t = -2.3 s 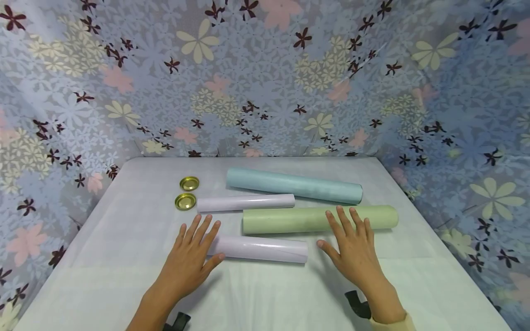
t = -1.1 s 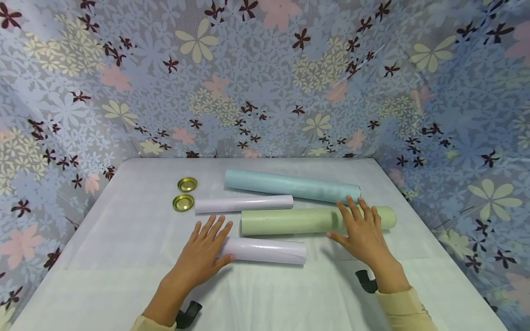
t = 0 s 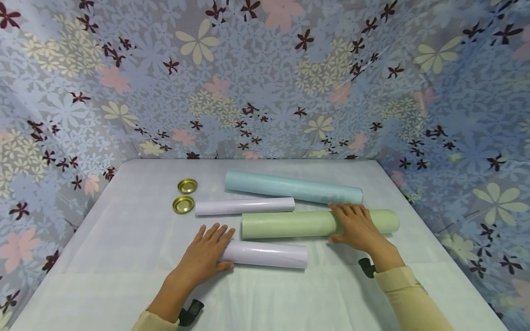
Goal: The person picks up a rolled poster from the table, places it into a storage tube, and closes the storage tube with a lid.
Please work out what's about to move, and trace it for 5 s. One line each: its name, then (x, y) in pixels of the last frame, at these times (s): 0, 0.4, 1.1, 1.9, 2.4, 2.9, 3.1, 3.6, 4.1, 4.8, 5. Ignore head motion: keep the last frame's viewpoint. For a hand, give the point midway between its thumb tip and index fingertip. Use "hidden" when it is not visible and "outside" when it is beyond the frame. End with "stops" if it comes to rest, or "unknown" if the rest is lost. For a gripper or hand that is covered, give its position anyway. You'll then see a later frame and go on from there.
rolled white poster: (250, 253) (250, 253) (250, 253) (250, 253) (248, 253) (247, 252) (246, 251) (243, 250) (239, 248) (232, 243) (229, 240)
green storage tube: (320, 223) (320, 223) (320, 223) (320, 223) (321, 224) (324, 222) (325, 221) (328, 218) (332, 217) (337, 214) (340, 213)
left hand: (240, 246) (240, 247) (240, 249) (240, 250) (239, 251) (238, 250) (238, 249) (235, 247) (230, 246) (224, 241) (220, 238)
right hand: (335, 220) (333, 221) (331, 222) (333, 222) (333, 223) (336, 222) (337, 221) (339, 218) (343, 217) (349, 214) (351, 214)

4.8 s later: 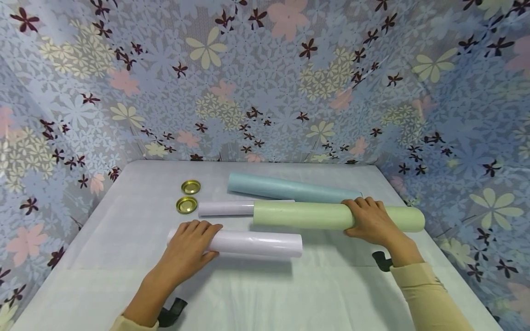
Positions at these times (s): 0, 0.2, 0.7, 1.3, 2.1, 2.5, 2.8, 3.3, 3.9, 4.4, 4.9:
rolled white poster: (235, 242) (232, 239) (226, 237) (220, 234) (213, 229) (211, 227) (209, 227) (203, 225) (200, 222) (198, 219) (200, 217)
green storage tube: (338, 216) (340, 215) (345, 214) (350, 213) (356, 212) (359, 212) (362, 212) (366, 213) stops
left hand: (227, 240) (224, 238) (219, 235) (213, 232) (208, 229) (205, 226) (203, 225) (198, 224) (194, 222) stops
right hand: (349, 217) (351, 216) (355, 215) (360, 214) (366, 213) (368, 213) (371, 213) (374, 213) (376, 215) stops

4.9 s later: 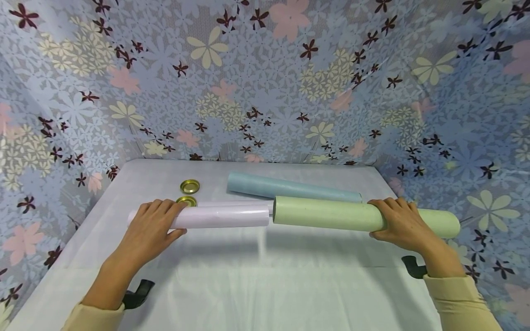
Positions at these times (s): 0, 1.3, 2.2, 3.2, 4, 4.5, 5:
rolled white poster: (200, 217) (206, 215) (215, 214) (226, 213) (231, 212) stops
green storage tube: (366, 217) (363, 218) (355, 217) (346, 215) (340, 214) (336, 214) (332, 214)
left hand: (194, 218) (200, 216) (208, 215) (221, 214) (231, 214) (235, 214) (238, 214)
right hand: (375, 218) (372, 219) (365, 218) (356, 216) (351, 215) (348, 215) (344, 214)

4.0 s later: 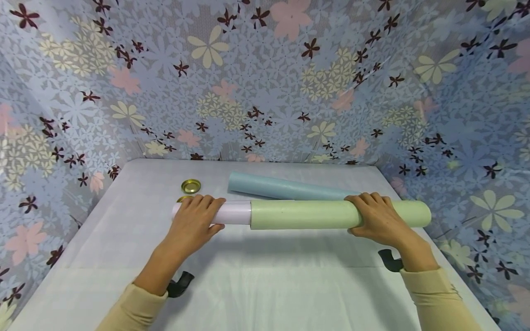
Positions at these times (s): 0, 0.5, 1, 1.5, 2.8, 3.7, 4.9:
left hand: (232, 214) (236, 214) (239, 214) (242, 214) (246, 215) (230, 215) (209, 217)

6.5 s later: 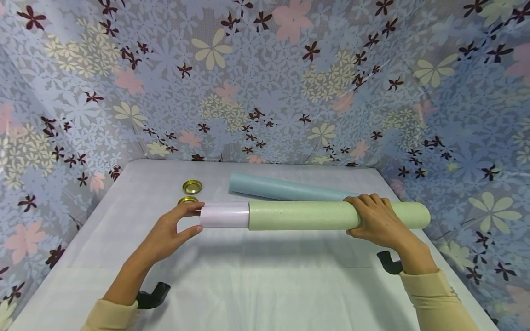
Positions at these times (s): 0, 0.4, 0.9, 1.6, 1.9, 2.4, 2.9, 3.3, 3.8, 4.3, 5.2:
rolled white poster: (225, 215) (227, 214) (231, 214) (237, 214) (240, 214) (242, 216) hidden hidden hidden hidden hidden
left hand: (211, 216) (217, 216) (227, 215) (240, 215) (244, 215) (249, 216) (252, 219) (252, 217) (243, 213) (215, 200) (200, 195)

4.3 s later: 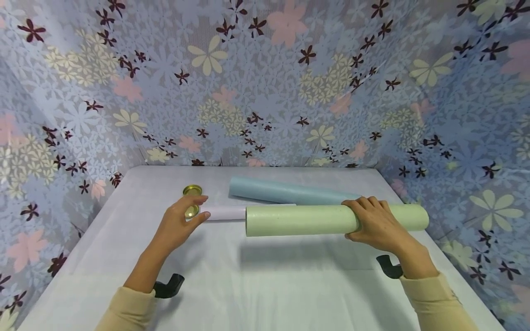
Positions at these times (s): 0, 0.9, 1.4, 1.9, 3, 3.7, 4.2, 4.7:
left hand: (215, 205) (200, 200) (200, 201) (200, 204) stops

